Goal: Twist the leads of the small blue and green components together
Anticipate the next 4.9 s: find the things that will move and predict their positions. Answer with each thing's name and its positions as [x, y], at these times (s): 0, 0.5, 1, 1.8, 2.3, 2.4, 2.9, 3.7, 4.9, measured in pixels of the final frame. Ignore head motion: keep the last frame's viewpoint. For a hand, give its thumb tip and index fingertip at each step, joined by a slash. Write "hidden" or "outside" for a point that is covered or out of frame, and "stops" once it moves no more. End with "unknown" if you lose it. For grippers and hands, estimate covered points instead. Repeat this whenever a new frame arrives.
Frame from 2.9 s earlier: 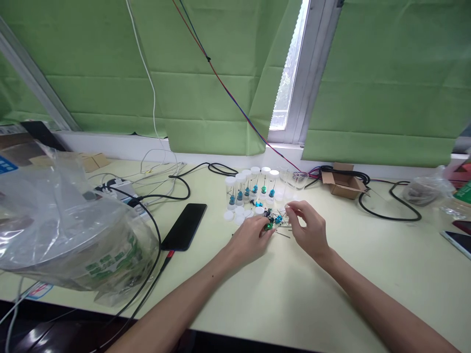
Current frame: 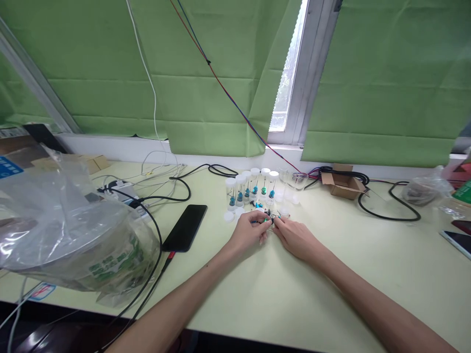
small green component with wire leads: [264, 222] [266, 221] [266, 222] [266, 226] [268, 229] [268, 229] [269, 232] [268, 230] [257, 219]
left hand: [276, 220]/[271, 222] [275, 222]/[272, 224] [274, 223]/[272, 224] [272, 212]/[272, 224] [275, 216]/[273, 228] [275, 217]/[274, 229] [275, 218]/[271, 231] [275, 216]/[272, 230] [260, 206]/[261, 217]
right hand: [275, 228]/[277, 231] [282, 230]/[276, 230] [283, 232]/[277, 230] [277, 220]/[278, 227] [274, 223]/[275, 231] [274, 222]/[274, 230] [274, 224]/[273, 232] [274, 222]/[273, 231] [274, 226]/[269, 216]

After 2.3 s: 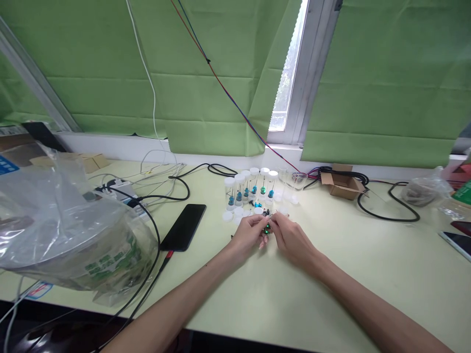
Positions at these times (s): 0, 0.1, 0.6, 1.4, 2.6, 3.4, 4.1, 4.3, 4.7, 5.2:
small green component with wire leads: [267, 228] [267, 229] [267, 232] [267, 230] [256, 219] [257, 220] stops
left hand: [274, 216]/[272, 228] [274, 216]/[272, 229] [274, 218]/[270, 231] [274, 216]/[270, 230] [259, 206]/[260, 216] [261, 207]/[261, 218] stops
right hand: [272, 222]/[273, 231] [273, 222]/[273, 230] [272, 224]/[272, 232] [272, 222]/[272, 231] [273, 225]/[268, 216] [275, 224]/[267, 216] [274, 224]/[265, 216] [275, 224]/[264, 218] [273, 223]/[265, 220] [273, 222]/[267, 224]

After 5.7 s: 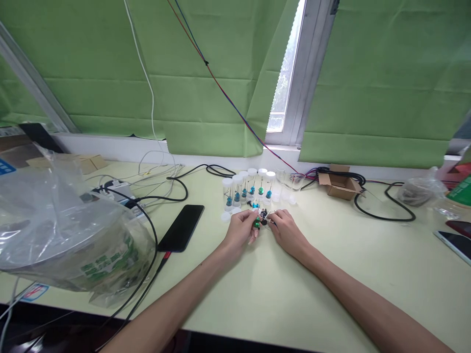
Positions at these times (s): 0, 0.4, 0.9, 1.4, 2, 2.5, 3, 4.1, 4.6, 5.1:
right hand: [270, 222]/[265, 221] [270, 220]/[266, 222] [271, 220]/[268, 224] [272, 219]/[269, 222] [275, 217]/[271, 218] [273, 221]/[269, 223] [270, 226]/[268, 231] [269, 231]/[268, 235] [266, 238]/[261, 245] [265, 238]/[259, 246]

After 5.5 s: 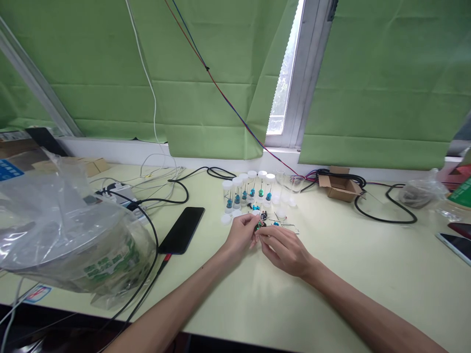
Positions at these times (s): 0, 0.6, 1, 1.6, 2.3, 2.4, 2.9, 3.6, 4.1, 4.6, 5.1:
small green component with wire leads: [258, 227] [258, 226] [258, 227] [257, 228] [258, 228] [258, 228] [258, 228] [259, 228] [259, 226] [260, 225] [257, 215]
left hand: [263, 214]/[262, 227] [264, 214]/[259, 229] [263, 215]/[259, 229] [264, 215]/[260, 229] [265, 215]/[260, 230] [265, 215]/[261, 229] [265, 215]/[260, 229] [265, 213]/[261, 227] [262, 212]/[261, 224] [265, 214]/[264, 217] [264, 217]/[260, 215]
right hand: [265, 240]/[261, 247] [265, 238]/[261, 246] [266, 236]/[261, 242] [267, 235]/[263, 240] [267, 235]/[262, 240] [267, 235]/[262, 240] [267, 234]/[262, 239] [270, 230]/[266, 233] [273, 227]/[268, 230] [277, 220]/[273, 223] [274, 220]/[272, 225]

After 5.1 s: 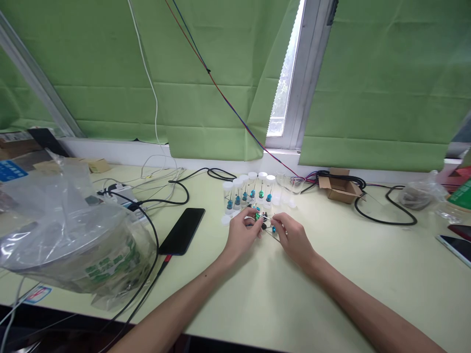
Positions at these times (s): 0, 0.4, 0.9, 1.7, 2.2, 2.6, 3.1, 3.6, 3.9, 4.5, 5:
left hand: [264, 218]/[261, 216] [264, 218]/[261, 215] [264, 219]/[261, 217] [263, 221]/[264, 226] [263, 222]/[264, 226] [263, 223]/[266, 224] [267, 219]/[267, 221] [261, 217]/[262, 218] [260, 216]/[262, 217] stops

